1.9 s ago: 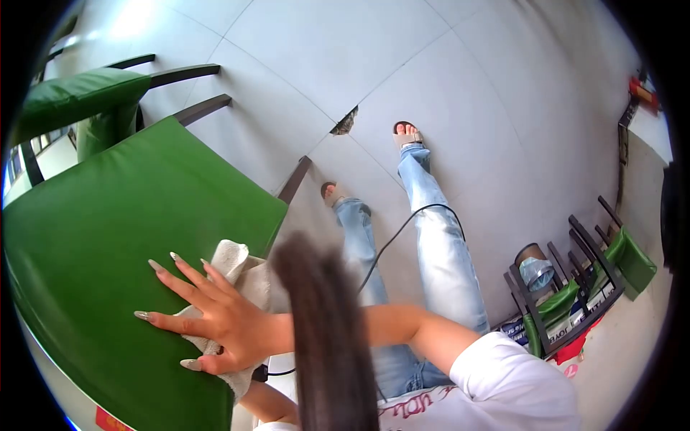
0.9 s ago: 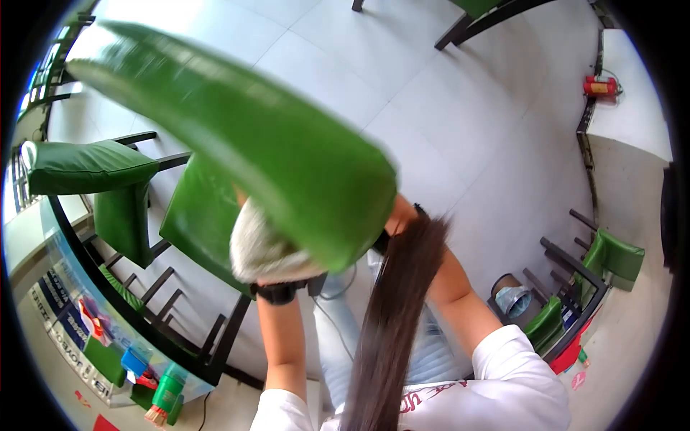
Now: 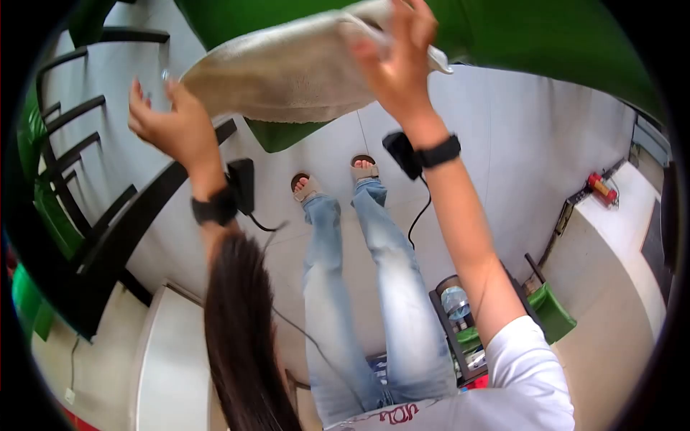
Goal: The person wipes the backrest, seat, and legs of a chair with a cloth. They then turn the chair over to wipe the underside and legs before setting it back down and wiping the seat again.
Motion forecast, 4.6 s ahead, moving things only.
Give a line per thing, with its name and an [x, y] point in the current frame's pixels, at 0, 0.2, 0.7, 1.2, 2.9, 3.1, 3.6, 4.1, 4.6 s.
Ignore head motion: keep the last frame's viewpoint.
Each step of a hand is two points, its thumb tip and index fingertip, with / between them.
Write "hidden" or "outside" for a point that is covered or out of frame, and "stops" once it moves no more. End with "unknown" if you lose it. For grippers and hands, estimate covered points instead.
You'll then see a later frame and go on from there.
beige cleaning cloth: [296, 73] [304, 72] [309, 97] [310, 170] hidden hidden [338, 134] [313, 64] [314, 62]
left hand: [187, 70]/[158, 70] [279, 72]/[245, 44] [267, 87]/[251, 60] [305, 184]/[305, 178] unknown
right hand: [349, 40]/[371, 1] [304, 67]/[304, 22] [315, 98]/[307, 77] [330, 167]/[324, 167] unknown

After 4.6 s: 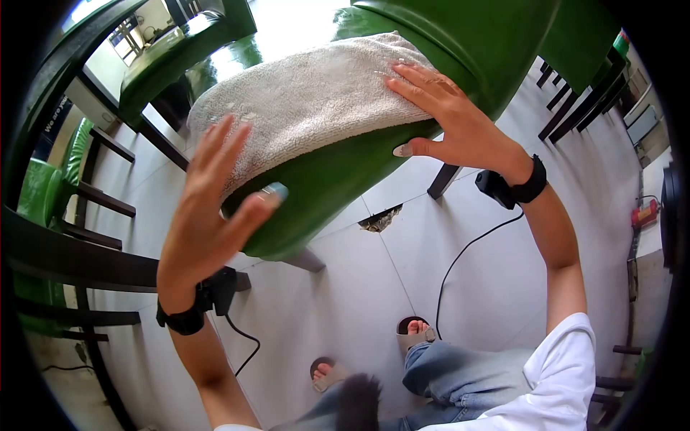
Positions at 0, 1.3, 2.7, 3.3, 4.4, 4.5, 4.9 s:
beige cleaning cloth: [307, 106] [293, 161] outside [317, 132] [315, 89] [313, 125] [300, 302]
left hand: [266, 191]/[244, 126] [149, 286]/[136, 263] unknown
right hand: [403, 143]/[390, 86] [441, 62]/[427, 63] unknown

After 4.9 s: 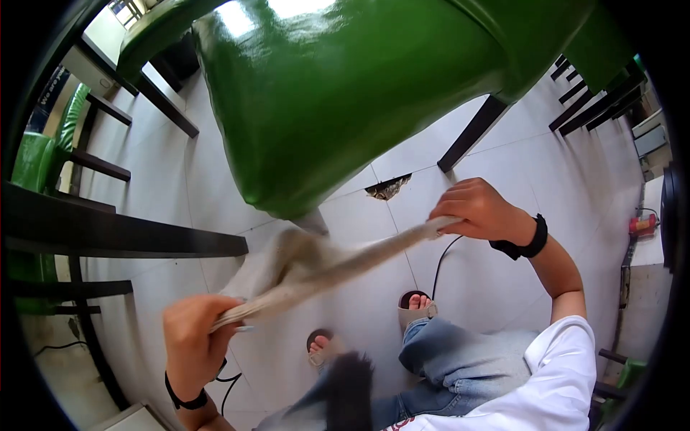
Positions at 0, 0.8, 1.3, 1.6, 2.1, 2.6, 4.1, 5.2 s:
beige cleaning cloth: [313, 269] [306, 223] [301, 228] [298, 230] [294, 234] hidden [463, 163] [467, 143]
left hand: [238, 317]/[234, 311] [248, 214]/[228, 188] [315, 219]/[305, 201] [319, 243]/[322, 235] [307, 225]/[302, 208] [274, 221]/[277, 206] [452, 180]/[440, 154] [469, 146]/[470, 127]
right hand: [439, 234]/[438, 221] [354, 174]/[341, 164] [312, 228]/[304, 202] [327, 234]/[322, 226] [313, 228]/[304, 201] [280, 225]/[280, 201] [457, 179]/[491, 160] [477, 148]/[478, 136]

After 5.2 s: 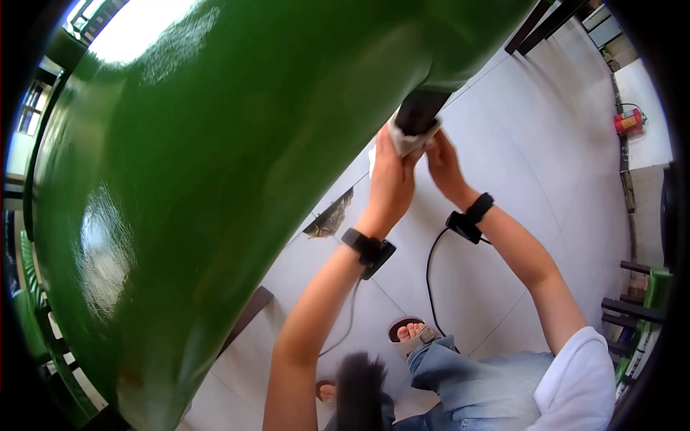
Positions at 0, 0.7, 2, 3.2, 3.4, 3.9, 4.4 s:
beige cleaning cloth: [408, 140] [397, 154] [308, 346] [277, 337] [398, 275] [484, 280] [276, 320]
green padded chair with dark legs: [226, 151] [226, 151] [226, 151] [231, 227] [343, 160] [455, 283] [455, 283]
left hand: [411, 150]/[403, 119] [395, 164]/[387, 141] [319, 369]/[304, 363] [320, 387]/[307, 380] [446, 326]/[457, 302] [446, 299]/[448, 294] [238, 377]/[236, 384]
right hand: [425, 138]/[422, 118] [409, 148]/[402, 138] [343, 351]/[319, 347] [345, 352]/[312, 331] [455, 295]/[443, 252] [476, 286]/[513, 262] [312, 310]/[337, 257]

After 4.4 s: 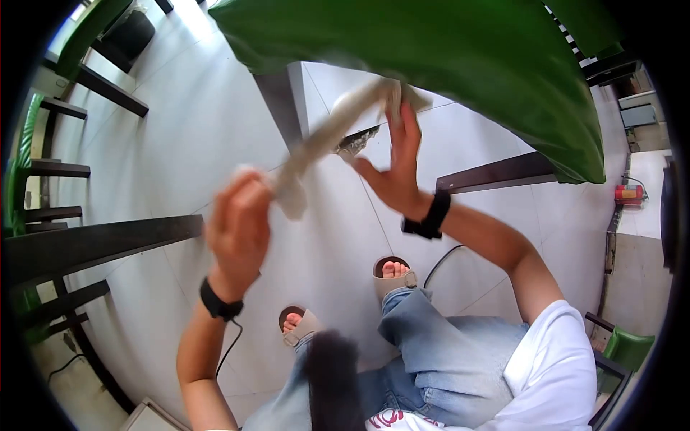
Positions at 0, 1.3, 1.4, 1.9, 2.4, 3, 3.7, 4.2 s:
beige cleaning cloth: [334, 129] [279, 115] [278, 116] [287, 124] [294, 138] [288, 127] [287, 133] [283, 120]
left hand: [260, 186]/[261, 182] [228, 108]/[264, 84] [212, 100]/[254, 72] [242, 115]/[271, 101] [263, 130]/[280, 130] [228, 118]/[244, 106] [180, 376]/[261, 418] [161, 406]/outside
right hand: [349, 160]/[398, 102] [267, 119]/[277, 56] [263, 96]/[263, 50] [275, 114]/[285, 68] [288, 147]/[293, 109] [281, 134]/[297, 84] [279, 131]/[291, 87] [273, 116]/[289, 67]

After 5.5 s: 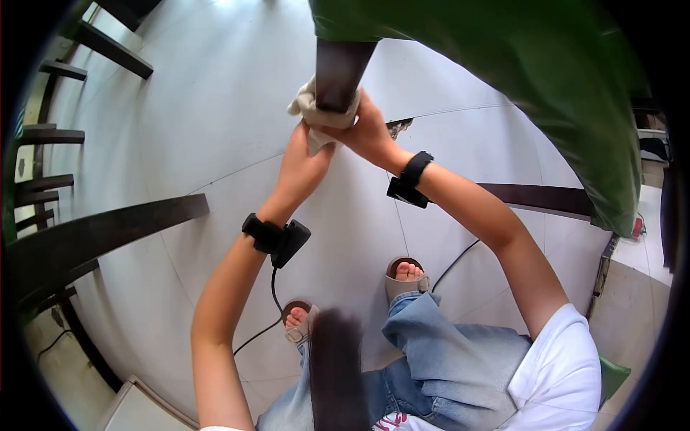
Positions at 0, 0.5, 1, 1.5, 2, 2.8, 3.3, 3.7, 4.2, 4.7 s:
beige cleaning cloth: [321, 116] [352, 103] [499, 253] [466, 294] [378, 201] [442, 21] [416, 43] [392, 60] [444, 20] [402, 67]
green padded chair with dark legs: [523, 65] [525, 64] [591, 178] [597, 153] stops
left hand: [332, 144]/[325, 113] [347, 152]/[352, 116] [482, 324]/[503, 289] [451, 296]/[484, 265] [344, 190]/[346, 182] outside [405, 41]/[403, 28] [384, 64]/[381, 56] outside [378, 47]/[387, 65]
right hand: [317, 127]/[336, 97] [363, 136]/[370, 76] [512, 279]/[516, 261] [449, 320]/[456, 312] [389, 209]/[398, 195] [433, 33]/[507, 43] [396, 44]/[427, 42] [383, 69]/[396, 56] [443, 5]/outside [383, 72]/[395, 58]

